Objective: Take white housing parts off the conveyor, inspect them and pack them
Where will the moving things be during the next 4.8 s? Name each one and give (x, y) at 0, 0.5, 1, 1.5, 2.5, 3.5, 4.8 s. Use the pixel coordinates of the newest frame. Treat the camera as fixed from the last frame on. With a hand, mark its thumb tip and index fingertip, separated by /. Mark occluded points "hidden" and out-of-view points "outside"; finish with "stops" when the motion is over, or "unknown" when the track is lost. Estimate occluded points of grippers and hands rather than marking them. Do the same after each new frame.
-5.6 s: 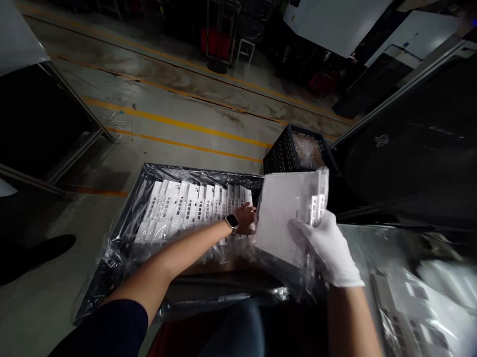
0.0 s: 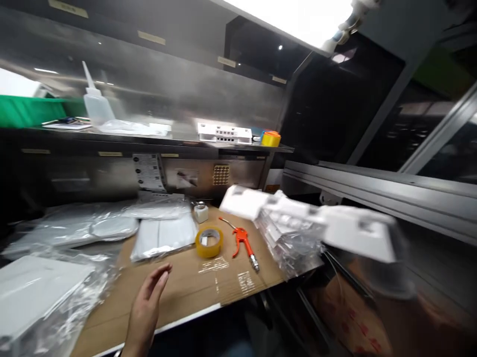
white plastic housing with port cutouts: (306, 218) (144, 296) (158, 304) (176, 296) (169, 284) (170, 286) (180, 276)
left hand: (167, 272)/(166, 265) (84, 292)/(107, 279) (103, 305)/(127, 286) (118, 290)/(144, 277) (84, 353)/(125, 283) unknown
right hand: (362, 217)/(346, 212) (183, 278)/(185, 261) (199, 284)/(198, 268) (217, 280)/(217, 264) (221, 279)/(216, 274) (220, 282)/(214, 275) (215, 270)/(218, 249)

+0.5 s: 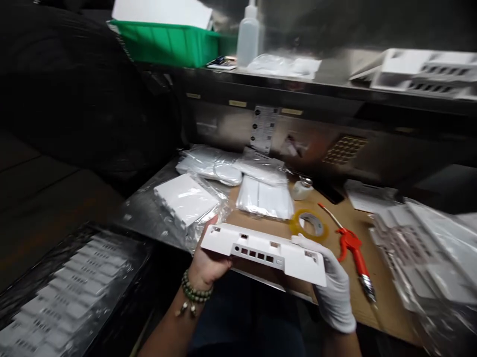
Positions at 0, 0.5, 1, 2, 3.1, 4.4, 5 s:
white plastic housing with port cutouts: (262, 254) (266, 264) (285, 270) (280, 254) (276, 254) (298, 258) (276, 242)
left hand: (218, 219)/(236, 221) (225, 233)/(242, 231) (239, 232)/(257, 233) (229, 274)/(246, 231) unknown
right hand: (300, 262)/(304, 245) (307, 273)/(308, 257) (333, 285)/(336, 268) (336, 287)/(321, 271) (338, 291)/(324, 274) (335, 275)/(346, 254) (348, 241)/(345, 227)

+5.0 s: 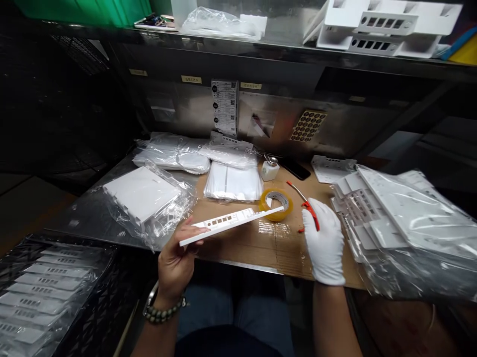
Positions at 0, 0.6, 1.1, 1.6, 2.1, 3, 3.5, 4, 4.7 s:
white plastic housing with port cutouts: (231, 223) (190, 218) (183, 217) (195, 206) (212, 216) (224, 218) (241, 223) (252, 220) (232, 220)
small white wipe: (275, 203) (273, 176) (272, 159) (270, 157) (238, 209) (225, 234) (258, 233) (289, 232) (219, 270)
left hand: (200, 239)/(202, 236) (166, 235)/(164, 235) (167, 233)/(165, 231) (184, 229)/(183, 224) (204, 239)/(210, 237) (212, 244)/(214, 244) (200, 246)/(202, 241) (206, 216)/(227, 204) (219, 225)/(208, 195)
right hand: (305, 211)/(304, 199) (270, 197)/(269, 200) (278, 158)/(278, 158) (272, 156)/(273, 158) (238, 214)/(234, 213) (239, 226)/(235, 228) (308, 195)/(300, 204) (315, 220)/(310, 225) (223, 272)/(217, 273)

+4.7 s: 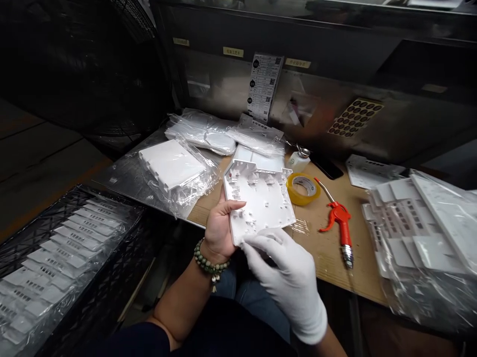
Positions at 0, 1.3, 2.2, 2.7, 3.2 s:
white plastic housing with port cutouts: (258, 201) (243, 226) (257, 229) (253, 219) (240, 215)
small white wipe: (242, 244) (309, 187) (255, 178) (301, 183) (305, 187)
left hand: (246, 203)/(236, 173) (204, 226)/(217, 190) (247, 236)/(238, 194) (211, 222)/(230, 186) (197, 215)/(219, 187)
right hand: (245, 247)/(240, 246) (317, 191)/(314, 187) (257, 183)/(253, 179) (300, 181)/(303, 185) (316, 189)/(314, 185)

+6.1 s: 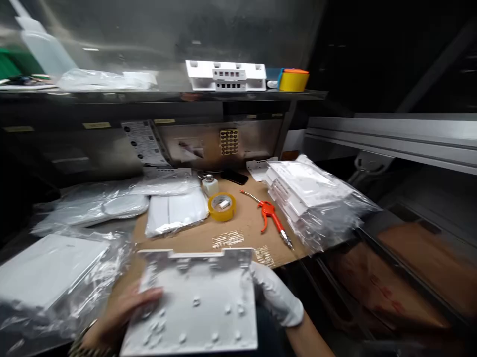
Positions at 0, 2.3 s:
white plastic housing with port cutouts: (194, 302) (241, 221)
right hand: (247, 265)/(229, 261) (259, 231)/(253, 228)

